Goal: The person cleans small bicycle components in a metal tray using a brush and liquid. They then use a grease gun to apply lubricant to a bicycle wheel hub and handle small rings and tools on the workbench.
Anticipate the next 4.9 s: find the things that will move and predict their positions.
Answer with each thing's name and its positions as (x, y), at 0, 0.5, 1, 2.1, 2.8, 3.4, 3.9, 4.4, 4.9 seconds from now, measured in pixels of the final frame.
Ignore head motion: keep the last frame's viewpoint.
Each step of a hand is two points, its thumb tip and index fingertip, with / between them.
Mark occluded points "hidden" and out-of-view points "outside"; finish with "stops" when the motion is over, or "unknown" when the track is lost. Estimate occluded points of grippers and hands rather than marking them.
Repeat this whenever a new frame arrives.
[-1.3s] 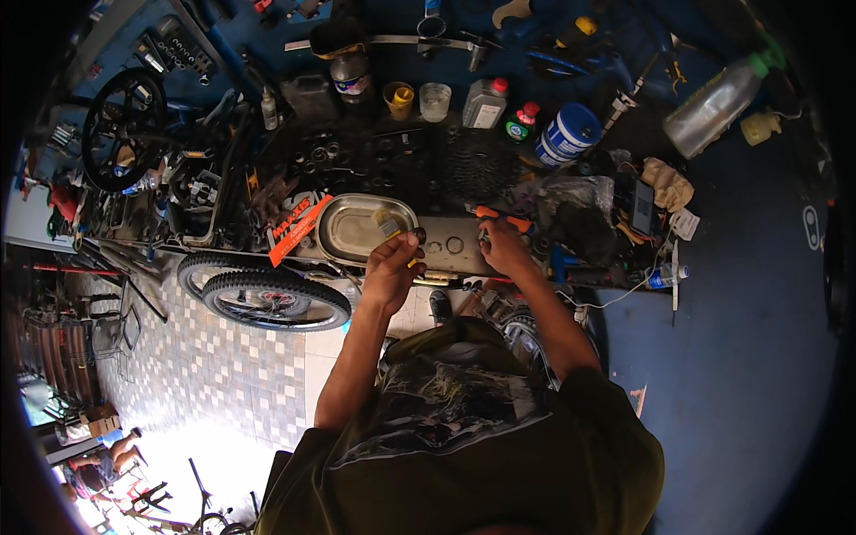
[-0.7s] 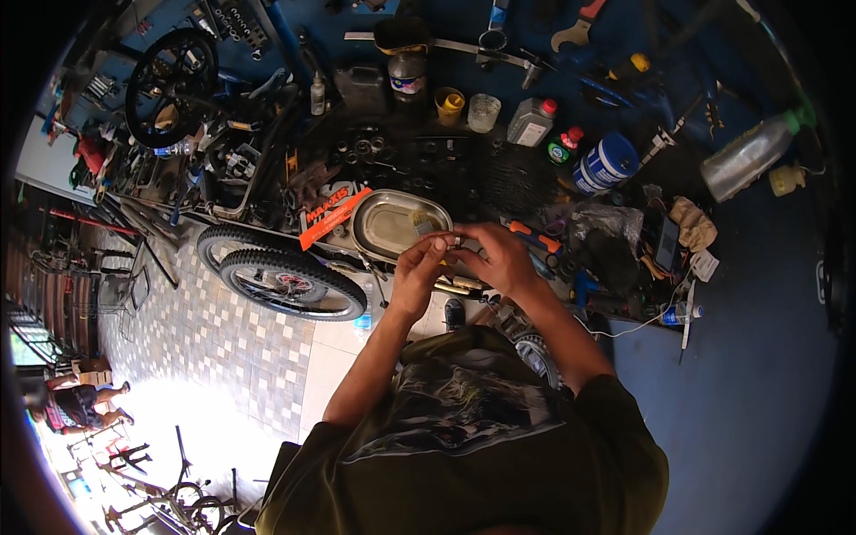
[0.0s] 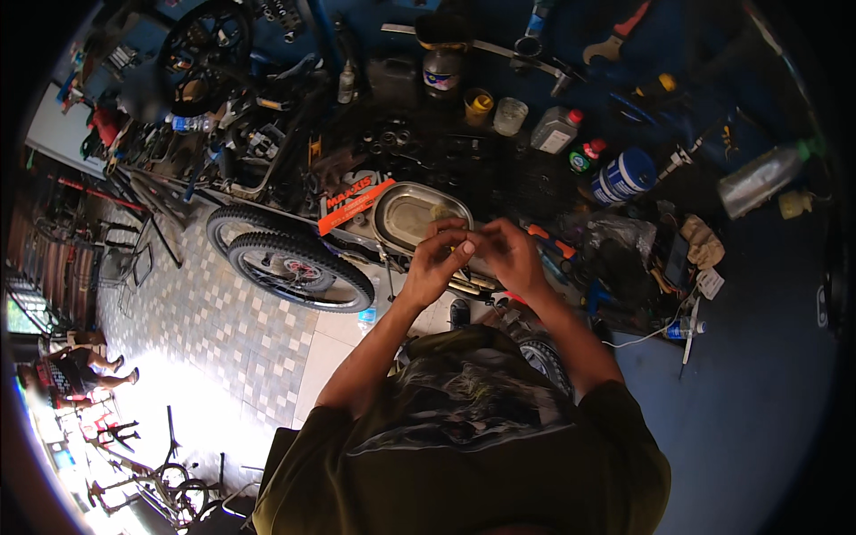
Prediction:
yellow-handled brush: (447, 225) (462, 225) (461, 224) (461, 221) (460, 224) (460, 224) (459, 224) (463, 224) (468, 225)
small black ring bearing: (471, 237) (490, 237) (512, 235) (501, 232) (499, 238) (498, 240) (494, 239) (493, 236) (490, 233)
blue round bearing press adapter: (491, 240) (496, 241) (552, 245) hidden (615, 231) stops
blue round bearing press adapter: hidden hidden hidden hidden (639, 278) (639, 278) (646, 283) (625, 269) (576, 240)
clear plastic bag: (622, 234) (622, 234) (622, 234) (619, 214) (612, 196) stops
dark rag: (618, 272) (618, 272) (618, 272) (603, 238) stops
left hand: (468, 245)/(474, 240) (473, 232)/(491, 235) (495, 229)/(508, 234) (489, 232)/(497, 231) (487, 237)/(495, 236) (486, 240)/(494, 239) (482, 238)/(491, 239) (477, 229)/(489, 237) (473, 229)/(485, 234)
right hand: (477, 238)/(480, 240) (491, 247)/(502, 238) (560, 247)/(577, 227) (619, 224)/(634, 218) (649, 293)/(658, 289) (644, 283)/(647, 280) (645, 278)/(652, 279) (631, 267)/(637, 269) (588, 253)/(584, 243)

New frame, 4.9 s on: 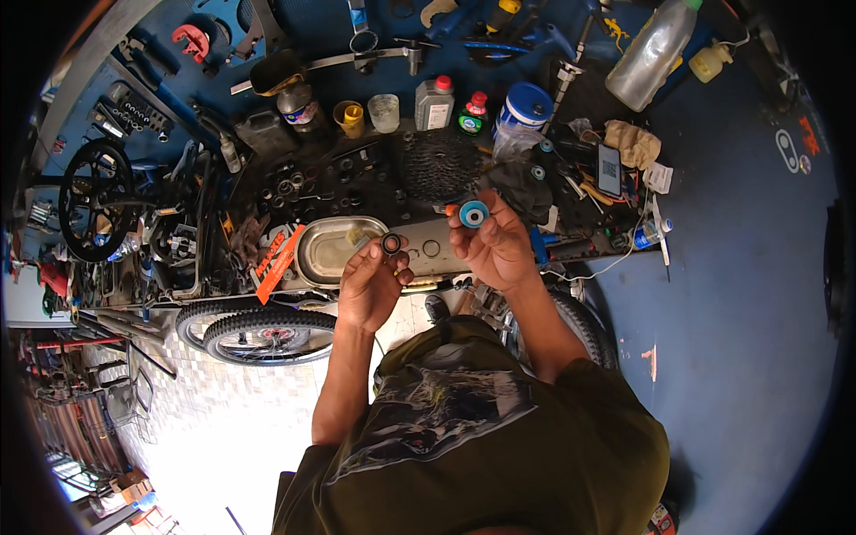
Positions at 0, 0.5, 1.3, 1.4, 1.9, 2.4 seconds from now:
yellow-handled brush: (366, 246) (374, 243) (383, 223) (384, 221) (389, 219) (404, 230)
small black ring bearing: (391, 243) (381, 246) (423, 208) (426, 204) (448, 190) (466, 191)
blue round bearing press adapter: (472, 214) (546, 194) (581, 214) stops
smartphone: (609, 170) (609, 170) (608, 164) (609, 164) (618, 162) (672, 145)
left hand: (372, 247)/(387, 246) (363, 251)/(377, 250) (405, 210)/(419, 212) (409, 205)/(422, 207) (434, 189)/(444, 194) (451, 190)/(458, 195)
right hand: (492, 221)/(485, 211) (546, 200)/(548, 190) (583, 183)/(624, 162) (585, 180)/(624, 162) (600, 180)/(632, 177) (655, 160)/(689, 149)

